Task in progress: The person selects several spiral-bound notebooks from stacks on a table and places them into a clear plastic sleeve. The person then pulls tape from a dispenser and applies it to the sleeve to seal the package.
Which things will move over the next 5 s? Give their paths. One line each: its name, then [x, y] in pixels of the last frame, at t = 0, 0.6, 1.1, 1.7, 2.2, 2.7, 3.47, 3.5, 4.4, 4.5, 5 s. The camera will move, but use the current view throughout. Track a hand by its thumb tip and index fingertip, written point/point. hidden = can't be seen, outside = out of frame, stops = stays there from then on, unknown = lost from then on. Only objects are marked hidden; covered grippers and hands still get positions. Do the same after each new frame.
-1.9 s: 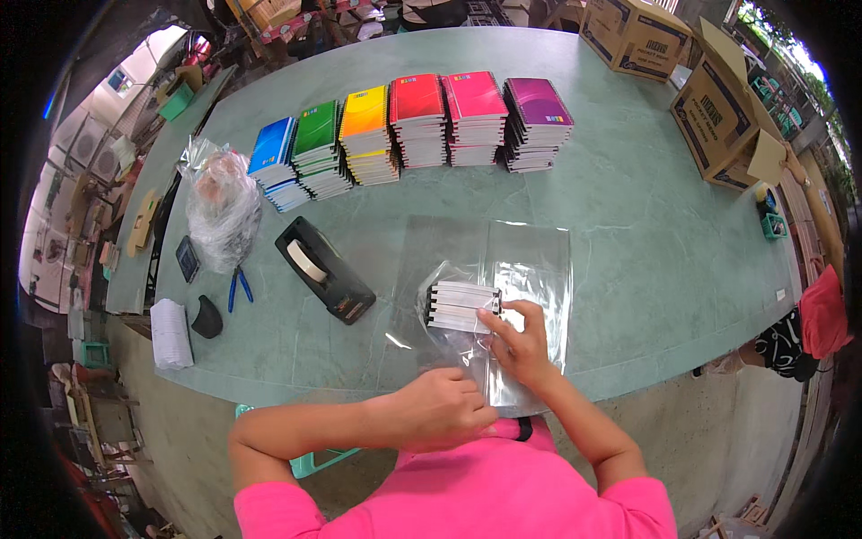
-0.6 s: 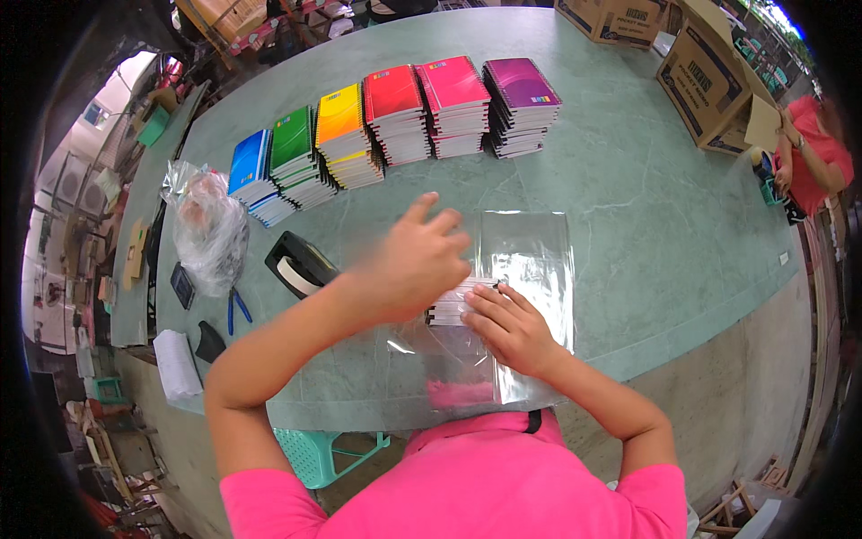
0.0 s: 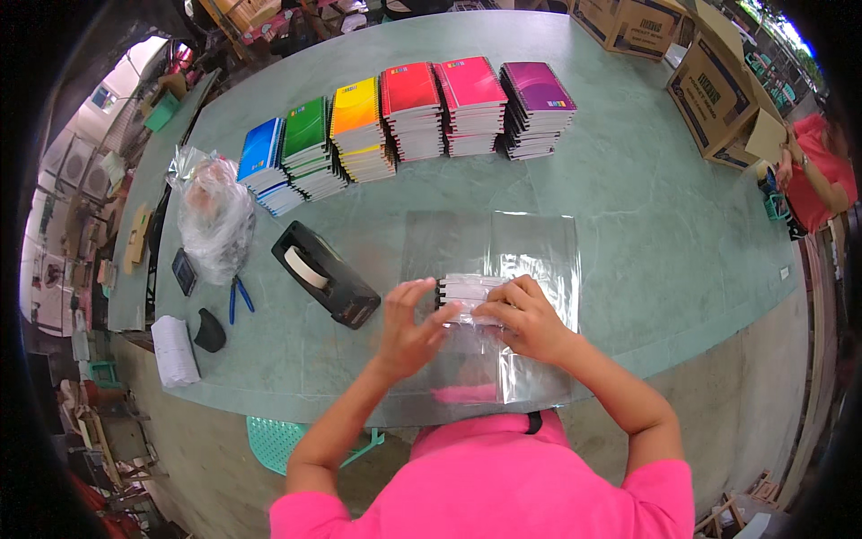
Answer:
plastic-wrapped notebook bundle: [473, 299] [478, 291] [471, 300] [467, 314] [458, 328] [461, 328] [467, 326] [467, 324] [463, 320] [464, 317] [474, 336]
strip of clear tape: hidden hidden hidden hidden [353, 315] [356, 323] [451, 337] [451, 337] [469, 319] [468, 318] hidden
left hand: [447, 327]/[452, 306] [469, 311]/[462, 266] [461, 322]/[460, 313] [379, 312]/[368, 301] [353, 313]/[362, 318] [372, 319]/[378, 327] [455, 341]/[454, 340] [453, 345]/[453, 341] [472, 332]/[473, 337] [468, 328]/[468, 340] [473, 325]/[449, 307]
right hand: [497, 330]/[480, 311] [482, 307]/[492, 280] [486, 309]/[483, 302] [475, 320]/[454, 296] [474, 316]/[446, 296] [475, 317]/[447, 291] [475, 330]/[451, 291] [475, 327]/[451, 291] [469, 319]/[475, 307] [463, 318]/[469, 299] [495, 283]/[499, 276]

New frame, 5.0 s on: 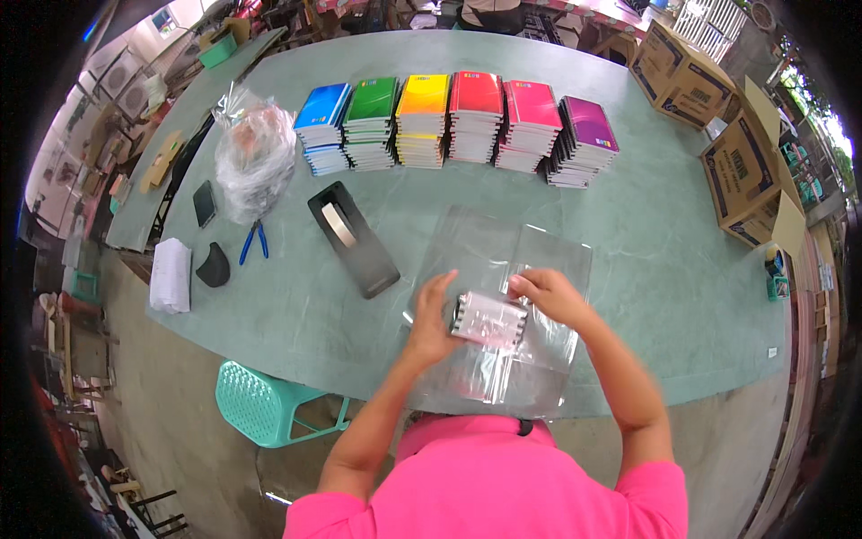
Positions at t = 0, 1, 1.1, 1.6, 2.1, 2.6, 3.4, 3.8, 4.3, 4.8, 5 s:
plastic-wrapped notebook bundle: [489, 321] [725, 312] stops
assorted notebook stack with blue cover: hidden hidden hidden [398, 105] [449, 213] [449, 213] [484, 238] [497, 237] [512, 230] [543, 241] [547, 252]
green spiral notebook: [370, 98] [370, 98] [370, 98] [370, 98] [378, 98] [457, 217] hidden hidden hidden hidden hidden
yellow spiral notebook: [424, 93] [424, 93] [424, 93] [424, 93] [424, 93] [424, 93] [491, 244] [506, 242] [520, 272] [544, 281] hidden
yellow spiral notebook: hidden hidden hidden hidden hidden hidden [421, 90] [418, 90] [516, 206] [531, 249] [534, 227]
red spiral notebook: [477, 93] [477, 93] [477, 93] [477, 93] [477, 93] [477, 93] [477, 93] [477, 93] [477, 93] [557, 197] [556, 256]
left hand: [479, 322]/[461, 299] [341, 129]/[342, 114] [331, 138]/[332, 125] [400, 162]/[408, 151] [376, 130]/[370, 127] [375, 131]/[373, 123] [454, 167]/[447, 148] [418, 116]/[416, 106] [497, 217]/[495, 203] [533, 210]/[537, 197] [540, 155]/[537, 134]
right hand: [510, 286]/[512, 283] [690, 304]/[710, 282] [669, 280]/[692, 253] [473, 176]/[457, 176] [463, 197]/[451, 204] [463, 198]/[449, 202] [496, 223]/[480, 224] [513, 215]/[490, 221] [519, 226]/[505, 222] [570, 227]/[541, 223] [565, 243]/[542, 237]

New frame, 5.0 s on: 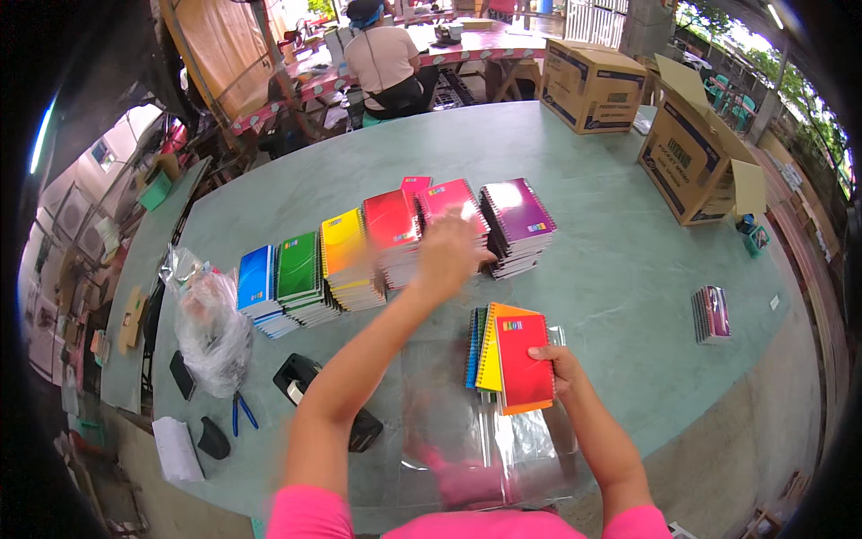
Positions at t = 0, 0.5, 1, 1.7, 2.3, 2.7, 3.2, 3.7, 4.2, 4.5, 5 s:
assorted notebook stack with blue cover: [515, 357] [546, 365] [556, 363] [550, 347] [559, 373] [504, 409] [476, 419] [480, 433] [480, 447] [482, 455] [479, 443]
pink spiral notebook: hidden hidden [469, 210] [559, 330] [566, 388] hidden hidden hidden hidden [476, 435] [469, 424]
purple spiral notebook: hidden hidden [531, 212] [531, 212] [562, 344] [513, 391] [471, 403] [481, 413] [481, 423] [473, 416] [401, 334]
left hand: [478, 266]/[469, 243] [524, 308]/[538, 297] [562, 289]/[575, 279] [555, 376]/[554, 367] [546, 418]/[570, 394] [491, 438]/[472, 386] [485, 448]/[449, 397] [475, 446]/[462, 409] [461, 434]/[457, 422] [450, 397]/[446, 397] [360, 314]/[368, 327]
right hand: [530, 344]/[506, 342] [564, 347]/[534, 347] [581, 339]/[550, 344] [570, 343]/[548, 340] [581, 354]/[547, 354] [544, 398]/[513, 355] [476, 469]/[486, 391] [474, 459]/[490, 401] [483, 466]/[486, 409] [487, 476]/[502, 413] [485, 459]/[484, 416]

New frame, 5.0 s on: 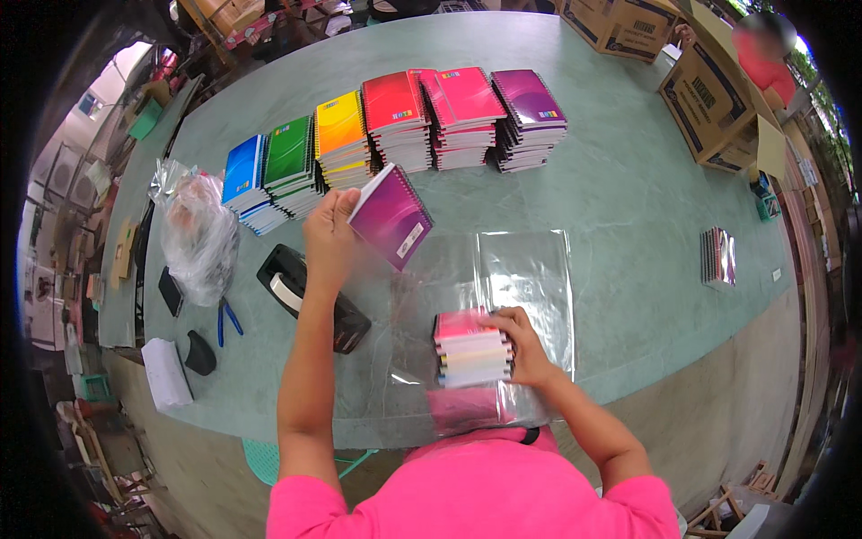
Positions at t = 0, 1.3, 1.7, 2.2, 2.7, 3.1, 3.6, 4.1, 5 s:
assorted notebook stack with blue cover: [473, 349] [474, 358] [477, 354] [479, 330] [478, 316] [486, 341] [490, 388] [480, 326] [473, 330]
pink spiral notebook: [463, 325] [434, 211] stops
purple spiral notebook: [392, 217] [438, 323] [462, 320] [474, 309] hidden hidden hidden hidden hidden
left hand: [347, 194]/[356, 210] [448, 264]/[431, 271] [470, 303]/[483, 302] [420, 294]/[437, 292] [474, 355]/[456, 298] [483, 365]/[468, 316] [480, 404]/[471, 359] [483, 353]/[461, 330] [550, 388]/[539, 385]
right hand: [477, 368]/[480, 318] [482, 382]/[486, 342] [485, 376]/[490, 336] [482, 359]/[495, 302] [468, 354]/[493, 291] [471, 364]/[497, 313] [486, 396]/[498, 355] [481, 336]/[502, 341] [589, 305]/[584, 325]

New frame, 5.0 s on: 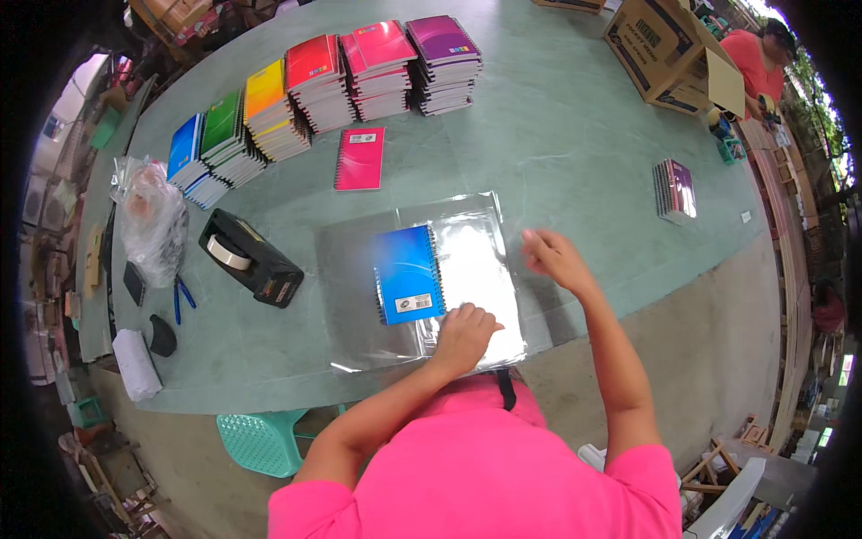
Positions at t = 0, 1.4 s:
left hand: [498, 331]/[485, 328] [398, 250]/[382, 233]
right hand: [523, 235]/[525, 260] [403, 305]/[416, 305]

